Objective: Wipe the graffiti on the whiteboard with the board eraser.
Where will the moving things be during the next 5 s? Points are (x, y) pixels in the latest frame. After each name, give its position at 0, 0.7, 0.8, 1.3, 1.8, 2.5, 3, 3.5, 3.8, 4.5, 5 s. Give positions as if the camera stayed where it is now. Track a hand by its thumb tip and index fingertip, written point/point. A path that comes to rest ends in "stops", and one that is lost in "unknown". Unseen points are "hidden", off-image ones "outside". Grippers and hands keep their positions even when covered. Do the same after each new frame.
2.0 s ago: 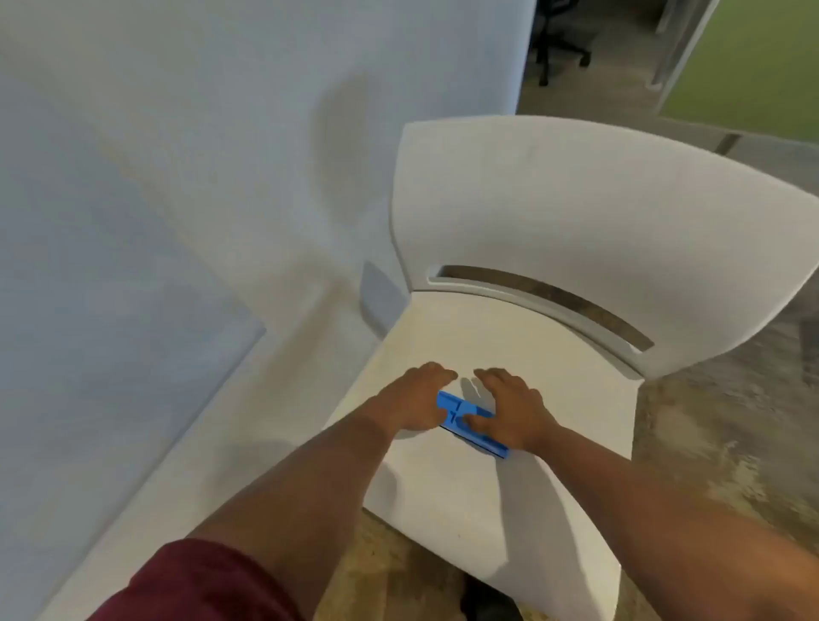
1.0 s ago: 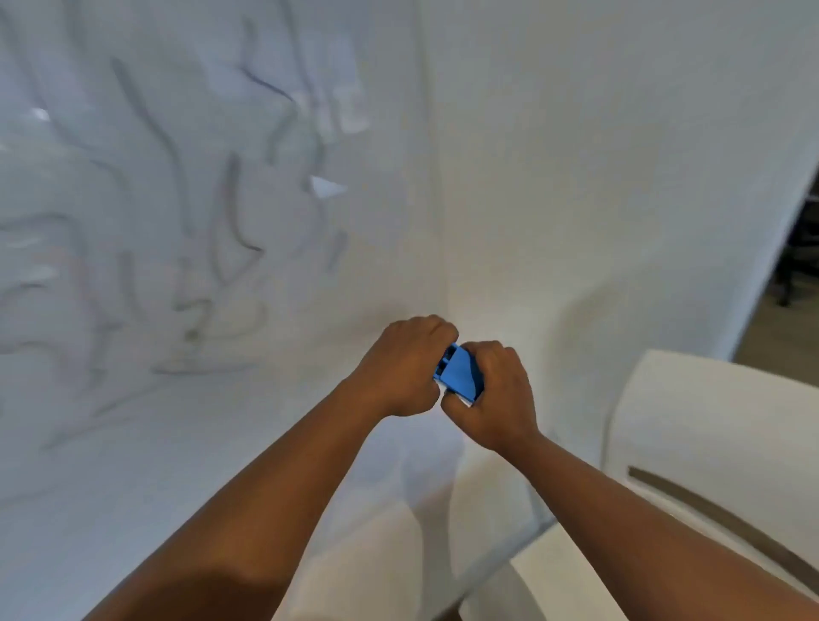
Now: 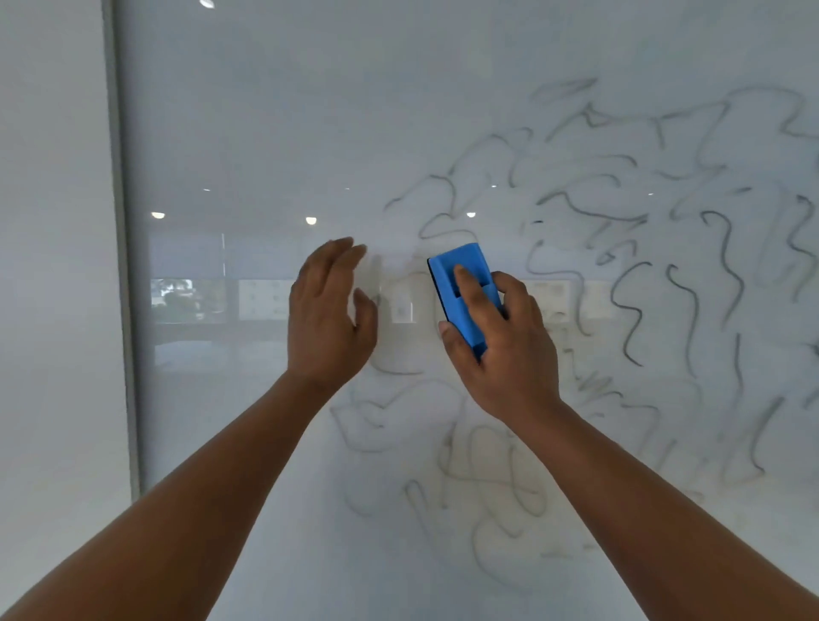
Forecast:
blue board eraser: (468, 297) (354, 287) (370, 298) (385, 258) (332, 309) (380, 347) (357, 364) (332, 400) (386, 392) (346, 468) (422, 444)
left hand: (356, 294)/(355, 251) (282, 309)/(292, 276) (281, 312)/(292, 277) (280, 314)/(291, 277) (275, 319)/(287, 280) (281, 357)/(297, 324) (282, 358)/(292, 325) (279, 362)/(289, 327) (269, 369)/(289, 329) stops
right hand: (449, 323)/(469, 268) (351, 316)/(339, 271) (361, 321)/(350, 275) (363, 270)/(365, 233) (317, 319)/(319, 284) (356, 349)/(359, 327) (337, 372)/(339, 349) (318, 418)/(320, 393) (363, 397)/(372, 372) (344, 479)/(337, 458) (404, 448)/(404, 424)

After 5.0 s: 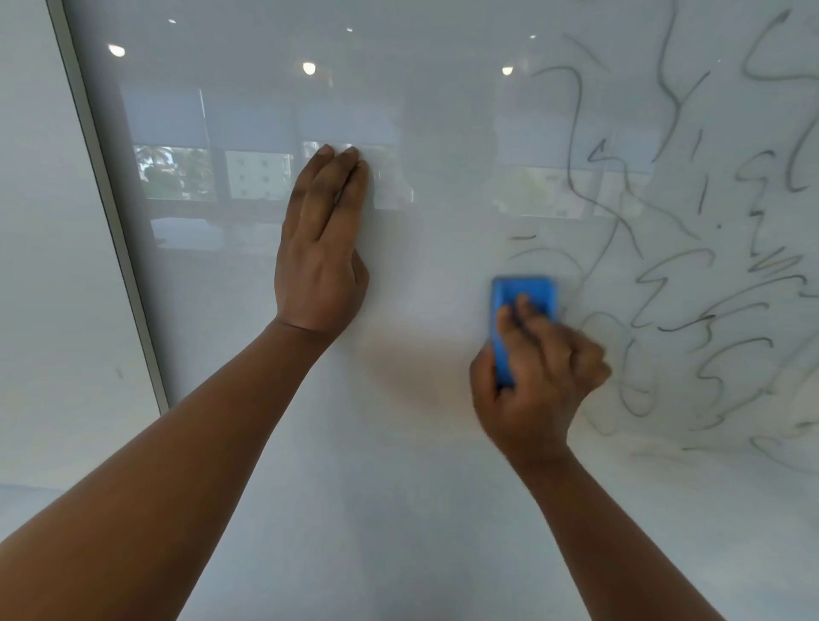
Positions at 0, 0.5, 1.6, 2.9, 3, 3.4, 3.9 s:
blue board eraser: (523, 332) (558, 184) outside outside outside outside outside
left hand: (313, 226)/(346, 161) (365, 145)/(402, 86) (387, 79)/(402, 3) outside outside outside outside
right hand: (494, 335)/(501, 305) (500, 206)/(519, 160) outside (636, 16)/outside (674, 6)/outside outside outside

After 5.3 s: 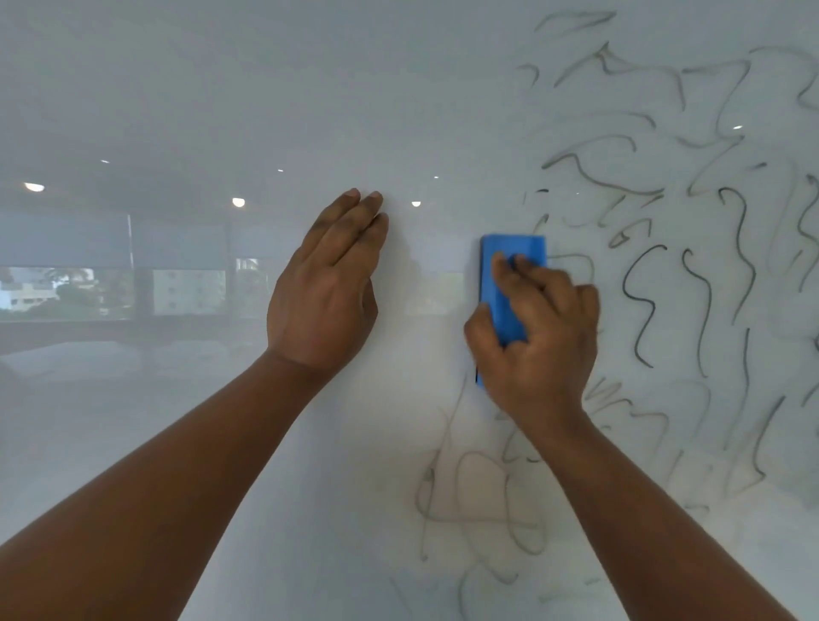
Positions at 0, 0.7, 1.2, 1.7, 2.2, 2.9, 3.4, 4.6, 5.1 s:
blue board eraser: (512, 305) (470, 395) (496, 409) (445, 451) (433, 511) (405, 526) (419, 560) (498, 477) (550, 427)
left hand: (341, 256)/(367, 215) (340, 301)/(366, 264) (342, 319)/(366, 285) (336, 333)/(362, 299) (329, 356)/(361, 318) (332, 385)/(366, 349) (339, 410)/(372, 375) (382, 408)/(419, 357) (432, 338)/(466, 298)
right hand: (481, 292)/(498, 251) (447, 397)/(458, 358) (463, 396)/(487, 361) (422, 459)/(435, 425) (420, 515)/(432, 483) (373, 536)/(388, 503) (404, 586)/(407, 554) (469, 491)/(490, 449) (515, 430)/(538, 387)

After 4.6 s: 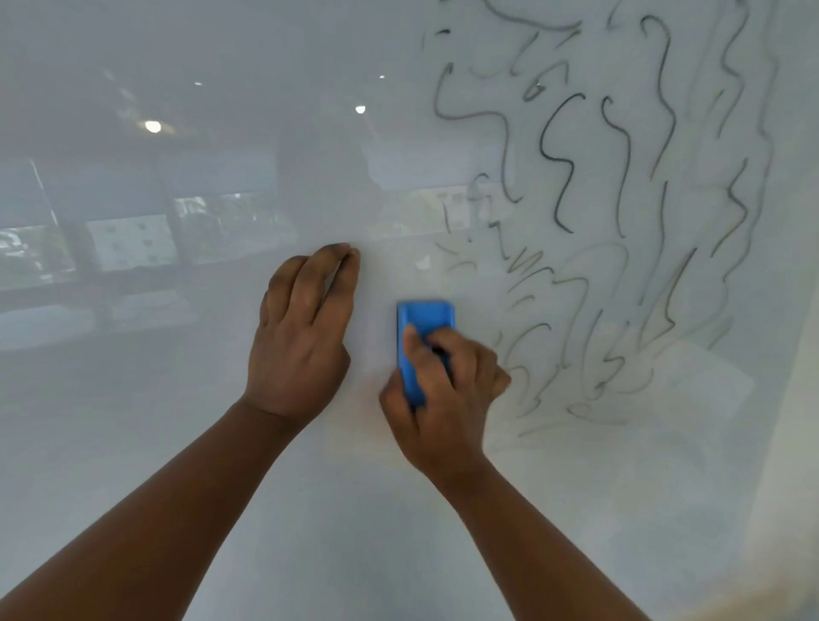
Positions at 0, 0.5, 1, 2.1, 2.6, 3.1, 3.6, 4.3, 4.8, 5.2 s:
blue board eraser: (426, 355) (470, 300) (489, 207) (474, 1) outside outside outside outside outside outside
left hand: (301, 304)/(333, 248) (344, 226)/(374, 178) (339, 213)/(355, 167) (321, 47)/(330, 3) (332, 25)/outside (327, 18)/outside (328, 18)/outside outside outside outside
right hand: (401, 372)/(415, 330) (438, 308)/(456, 263) (443, 219)/(461, 169) (451, 26)/outside (413, 45)/outside outside outside outside outside outside

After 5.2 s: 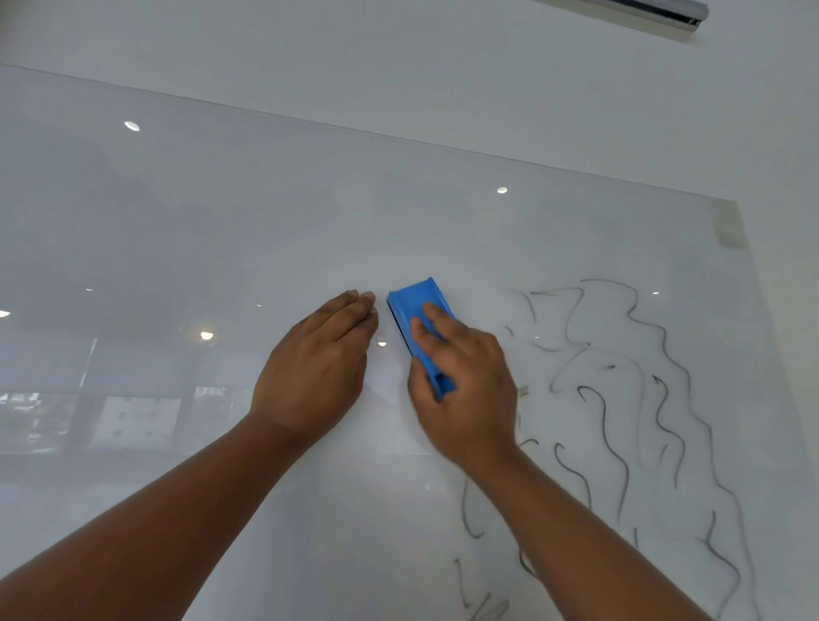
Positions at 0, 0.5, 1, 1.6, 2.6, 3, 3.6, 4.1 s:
blue board eraser: (427, 335) (553, 307) (448, 377) (462, 432) (460, 499) (449, 550) (479, 598) outside
left hand: (344, 349)/(362, 317) (338, 368)/(362, 321) (340, 371)/(368, 327) (341, 406)/(370, 365) (342, 440)/(373, 391) (351, 448)/(375, 403) (359, 492)/(386, 445) (370, 554)/(398, 506)
right hand: (439, 351)/(440, 309) (531, 322)/(546, 293) (460, 392)/(458, 358) (457, 450)/(462, 419) (458, 519)/(459, 488) (456, 559)/(456, 532) outside/(448, 618) outside

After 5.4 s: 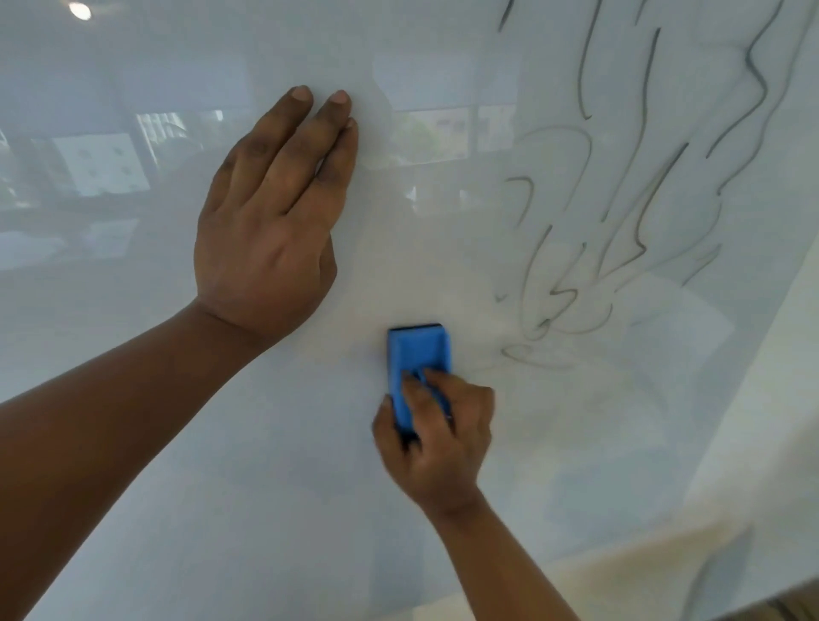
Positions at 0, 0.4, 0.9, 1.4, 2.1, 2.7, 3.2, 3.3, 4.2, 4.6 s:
blue board eraser: (420, 379) (394, 395) (429, 422) (448, 404) (478, 336) (569, 283) (531, 257) (585, 234) outside outside
left hand: (296, 175)/(335, 117) (311, 195)/(348, 153) (318, 223)/(356, 182) (319, 228)/(360, 183) (316, 232)/(375, 172) (385, 186)/(449, 124) (407, 155)/(455, 104) (398, 135)/(440, 79) outside outside
right hand: (406, 383)/(426, 363) (376, 400)/(394, 386) (407, 424)/(431, 414) (425, 384)/(455, 376) (445, 344)/(486, 297) (541, 281)/(604, 237) (508, 267)/(544, 207) (549, 236)/(591, 180) outside outside

